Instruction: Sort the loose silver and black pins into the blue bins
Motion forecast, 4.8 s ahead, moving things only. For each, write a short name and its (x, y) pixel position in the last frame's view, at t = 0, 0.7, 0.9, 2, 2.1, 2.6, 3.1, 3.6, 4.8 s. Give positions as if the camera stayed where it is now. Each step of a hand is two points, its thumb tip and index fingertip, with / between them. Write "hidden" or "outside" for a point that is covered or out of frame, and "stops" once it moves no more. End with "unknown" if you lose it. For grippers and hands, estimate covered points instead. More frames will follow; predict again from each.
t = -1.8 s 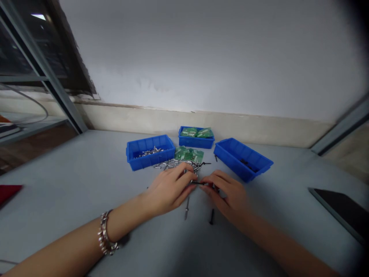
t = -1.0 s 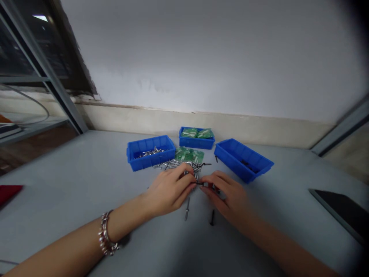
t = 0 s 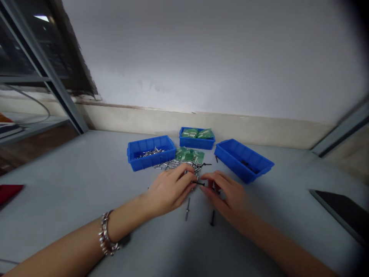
right hand: (204, 187)/(201, 182) (205, 187)/(200, 184) (205, 186)/(200, 185) (205, 186)/(201, 186) (204, 187)/(200, 187) (205, 188)/(199, 188) (204, 187)/(204, 195) (203, 191)/(199, 187) (204, 189)/(199, 187)

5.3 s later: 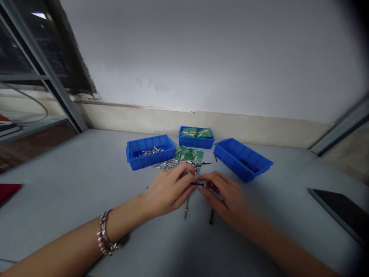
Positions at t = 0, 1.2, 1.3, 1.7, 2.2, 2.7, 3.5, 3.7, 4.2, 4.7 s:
black screw: (198, 184) (247, 162) (246, 162) hidden hidden hidden hidden hidden hidden hidden
silver rivet pin: hidden hidden hidden hidden hidden (197, 188) (196, 182) stops
left hand: (193, 186)/(197, 182) (188, 189)/(189, 186) (187, 188)/(188, 186) (185, 187)/(189, 187) (186, 187)/(192, 184) (192, 188)/(196, 187) (190, 180)/(191, 176) (187, 178)/(188, 177) (188, 179)/(188, 180) (189, 179)/(188, 180)
right hand: (201, 188)/(198, 183) (247, 162)/(248, 165) (248, 162)/(248, 167) (246, 163)/(246, 162) (204, 187)/(200, 182) (201, 190)/(198, 195) (204, 186)/(200, 190) (205, 185)/(201, 190) (205, 184)/(200, 185) (207, 184)/(200, 184)

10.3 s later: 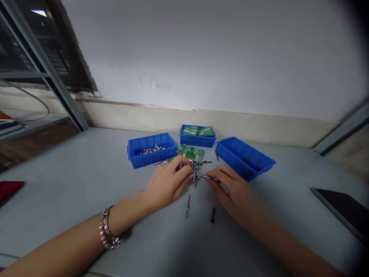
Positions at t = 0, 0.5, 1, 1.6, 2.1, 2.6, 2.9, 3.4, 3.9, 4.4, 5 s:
silver rivet pin: (202, 176) (202, 176) (201, 177) (176, 154) (162, 141) hidden hidden hidden hidden hidden hidden
black screw: hidden hidden hidden hidden hidden hidden (210, 190) (209, 185) (207, 189) (203, 183) (201, 188)
left hand: (191, 175)/(191, 175) (191, 175)/(193, 173) (190, 177)/(191, 177) (177, 157)/(177, 159) (157, 143)/(154, 146) (157, 146)/(154, 146) (173, 157)/(170, 156) (187, 171)/(185, 172) (187, 173)/(186, 173) (192, 186)/(193, 182) (194, 188)/(194, 187)
right hand: (210, 179)/(204, 178) (210, 179)/(204, 181) (209, 179)/(204, 180) (208, 180)/(203, 173) (205, 189)/(199, 181) (205, 191)/(199, 189) (211, 189)/(198, 189) (210, 185)/(205, 184) (210, 192)/(199, 186) (210, 188)/(199, 177) (207, 193)/(197, 182)

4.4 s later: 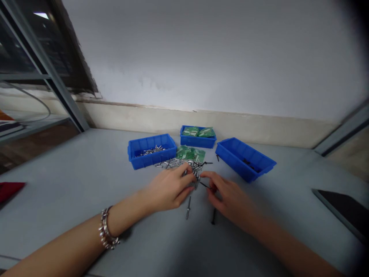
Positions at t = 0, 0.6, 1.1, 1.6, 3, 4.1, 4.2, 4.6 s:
black screw: (204, 185) (201, 190) (200, 181) (202, 181) (202, 182) (202, 176) stops
left hand: (192, 187)/(194, 183) (195, 190)/(194, 188) (193, 182)/(194, 183) (194, 181)/(194, 183) (198, 186)/(197, 184) (195, 177)/(198, 177) stops
right hand: (210, 189)/(199, 178) (208, 194)/(198, 183) (206, 188)/(202, 182) (207, 184)/(203, 182) (208, 184)/(207, 184) (205, 179)/(201, 177) (205, 179)/(200, 176) (208, 179)/(202, 176)

